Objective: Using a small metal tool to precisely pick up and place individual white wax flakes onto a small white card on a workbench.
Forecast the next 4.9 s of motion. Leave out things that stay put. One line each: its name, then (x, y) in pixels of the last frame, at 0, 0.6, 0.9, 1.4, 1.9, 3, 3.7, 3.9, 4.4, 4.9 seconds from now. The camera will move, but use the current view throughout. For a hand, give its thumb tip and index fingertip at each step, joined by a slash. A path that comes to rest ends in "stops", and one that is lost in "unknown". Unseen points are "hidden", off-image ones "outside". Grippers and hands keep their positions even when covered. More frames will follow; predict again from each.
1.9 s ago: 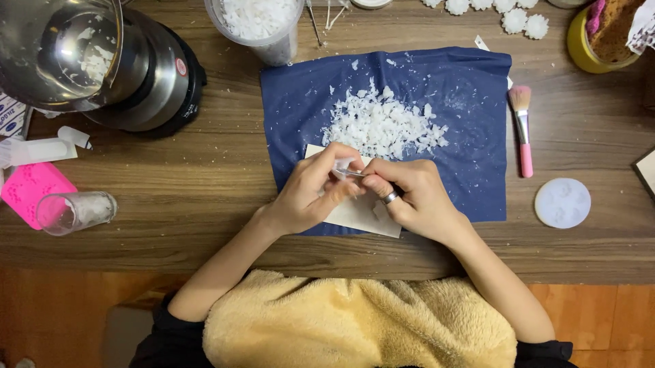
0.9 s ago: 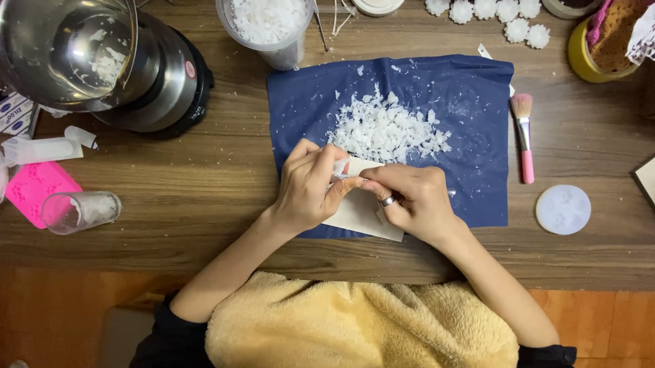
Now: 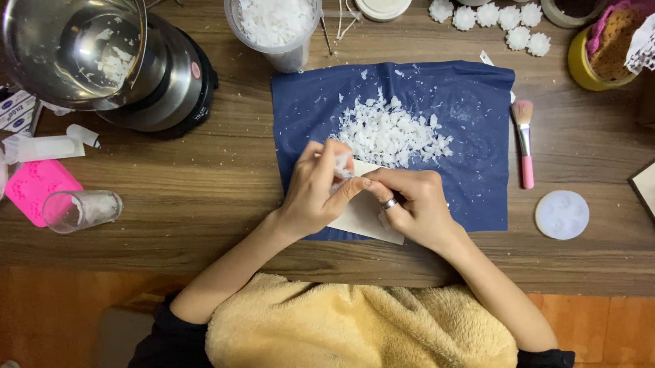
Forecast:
thin metal carving tool: (377, 184) (375, 190) (395, 188) (411, 179) (397, 177) (384, 170) (379, 179) (377, 177) stops
small white wax chunk: (343, 166) (336, 189) (334, 181) (334, 159) (334, 148) (326, 136) (347, 162) (346, 164) (334, 178) (333, 175)
left hand: (370, 180)/(344, 172) (369, 190)/(341, 190) (367, 175)/(336, 186) (361, 171)/(346, 170) (360, 171)/(343, 155) (353, 158)/(336, 138) (367, 183)/(358, 168) (366, 171)/(356, 167) (363, 172)/(348, 175) (361, 165)/(346, 171)
right hand: (367, 182)/(361, 192) (366, 186)/(364, 193) (375, 183)/(372, 184) (390, 158)/(387, 165) (385, 167)/(383, 175) (377, 168)/(369, 174) (373, 176)/(378, 193) (371, 178)/(376, 196) (365, 179)/(365, 186) (366, 178)/(364, 176)

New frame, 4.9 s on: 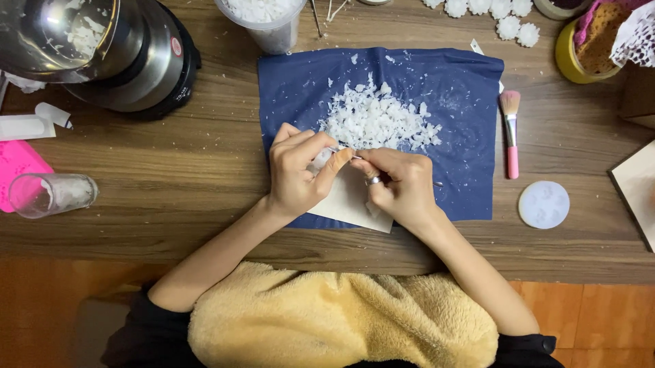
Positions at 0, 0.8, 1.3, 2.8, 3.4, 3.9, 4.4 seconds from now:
thin metal carving tool: (364, 159) (445, 161) (512, 162) hidden hidden hidden hidden
small white wax chunk: (321, 159) (315, 157) (313, 159) (334, 144) (327, 148) (323, 151) (332, 151)
left hand: (350, 150)/(335, 155) (345, 153)/(326, 171) (340, 155)/(323, 168) (343, 160)/(338, 151) (343, 164)/(325, 161) (338, 157)/(325, 163) (342, 163)/(324, 168)
right hand: (355, 163)/(353, 162) (413, 173)/(402, 167) (479, 192)/(536, 169) (358, 217)/(356, 223) (478, 217)/(444, 205) (446, 182)/(419, 168) (552, 321)/(485, 302)

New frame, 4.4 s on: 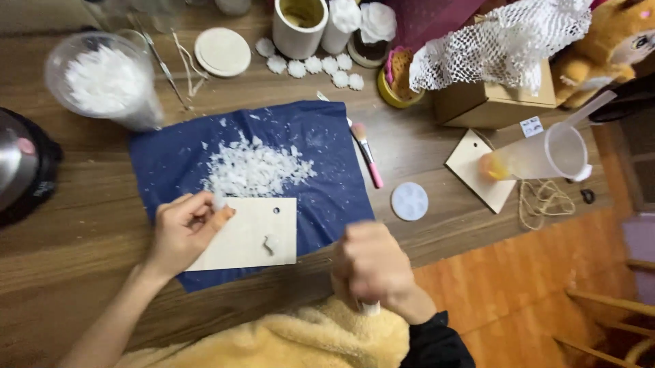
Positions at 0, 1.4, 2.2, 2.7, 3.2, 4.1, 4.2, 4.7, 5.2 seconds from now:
thin metal carving tool: hidden (262, 277) hidden hidden hidden (258, 217) (256, 226) (248, 216) (242, 221)
small white wax chunk: (218, 202) (220, 207) (215, 197) (194, 191) (197, 192) (187, 203) (186, 216) (185, 197) (198, 213)
left hand: (230, 211)/(214, 220) (234, 212)/(220, 217) (225, 206)/(214, 216) (207, 196)/(194, 215) (211, 196)/(197, 215) (176, 209)/(220, 191) (173, 217)/(214, 178) (195, 202)/(198, 174) (213, 219)/(211, 193)
right hand: (378, 284)/(352, 290) (260, 281)/(276, 270) (306, 199)/(295, 210) (293, 256)/(280, 280) (196, 351)/(171, 348) (243, 229)/(265, 241) (249, 227)/(264, 239) (247, 223)/(235, 199) (241, 219)/(239, 233)

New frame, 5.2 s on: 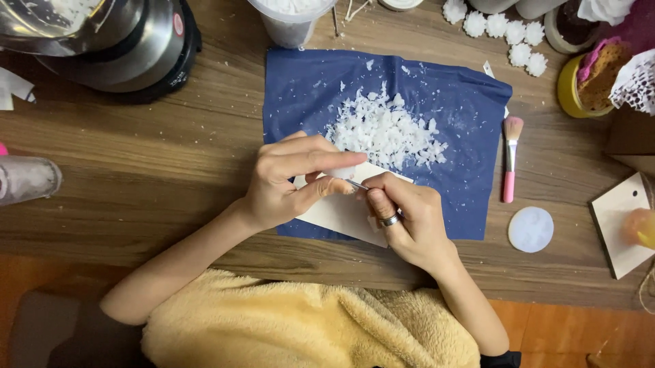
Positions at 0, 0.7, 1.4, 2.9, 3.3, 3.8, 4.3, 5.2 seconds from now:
thin metal carving tool: (368, 190) (379, 190) (372, 191) (361, 187) (360, 185) (420, 168) (421, 158) (400, 171)
small white wax chunk: (341, 171) (351, 168) (344, 175) (332, 175) (327, 167) (386, 161) (373, 156) (352, 149)
left hand: (354, 183)/(365, 153) (360, 181)/(375, 168) (365, 214)/(364, 180) (361, 187)/(343, 185) (354, 176)/(336, 173) (426, 178)/(391, 164) (414, 175)/(415, 125) (380, 177)/(366, 151)
right hand: (372, 189)/(359, 201) (377, 188)/(371, 148) (367, 189)/(366, 211) (359, 190)/(353, 192) (352, 185)/(345, 185) (418, 160)/(395, 168) (417, 150)/(408, 158) (398, 163)/(390, 176)

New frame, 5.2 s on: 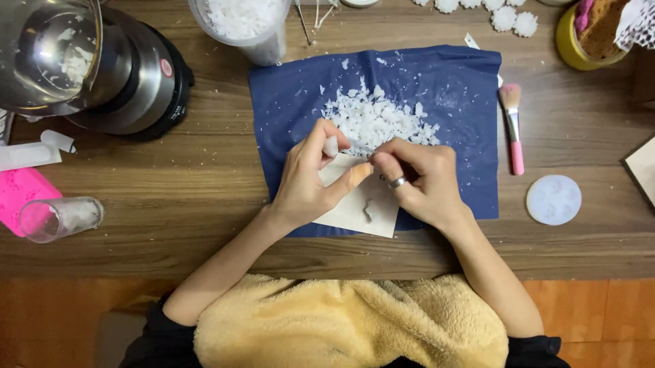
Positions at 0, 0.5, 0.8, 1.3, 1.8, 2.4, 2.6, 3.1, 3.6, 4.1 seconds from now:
thin metal carving tool: (381, 159) (368, 175) (369, 179) (368, 178) (363, 170) (401, 150) (402, 150) (398, 155) (387, 144) (369, 169)
small white wax chunk: (331, 146) (338, 156) (340, 162) (334, 165) (323, 160) (314, 165) (325, 170) (321, 135) (310, 132) (333, 149)
left hand: (362, 169)/(345, 146) (368, 170)/(344, 165) (371, 178)/(345, 168) (366, 180)/(338, 171) (357, 164)/(329, 170) (365, 169)/(321, 176) (370, 177)/(332, 174) (356, 155)/(330, 147) (353, 148)/(325, 146) (365, 170)/(338, 164)
right hand: (377, 153)/(374, 166) (362, 169)/(366, 187) (363, 173)/(373, 196) (357, 173)/(360, 187) (357, 173)/(354, 181) (387, 146)/(383, 149) (384, 143)/(383, 150) (380, 146)/(380, 157) (379, 140)/(378, 154) (364, 166)/(365, 181)

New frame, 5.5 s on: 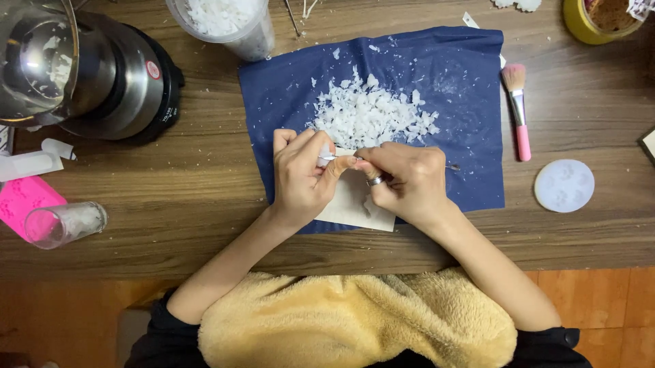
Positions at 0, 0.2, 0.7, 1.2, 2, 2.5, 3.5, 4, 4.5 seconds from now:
thin metal carving tool: (379, 160) (380, 161) (392, 142) (396, 139) (365, 169) (367, 176) (393, 159) (409, 144) (390, 152)
small white wax chunk: (324, 155) (322, 153) (312, 160) (318, 148) (326, 153) (327, 165) (323, 161) (320, 159) (317, 139)
left hand: (358, 157)/(329, 164) (354, 152)/(326, 166) (351, 154)/(316, 179) (353, 154)/(328, 157) (366, 169)/(332, 167) (361, 173)/(332, 173) (357, 155)/(322, 191) (354, 162)/(330, 167) (360, 162)/(328, 154)
right hand: (359, 164)/(360, 166) (358, 158)/(357, 159) (368, 139)/(369, 138) (374, 129)/(373, 137) (358, 159)/(360, 184) (355, 167)/(353, 176) (376, 151)/(370, 147) (382, 132)/(381, 133) (372, 148)/(370, 148)

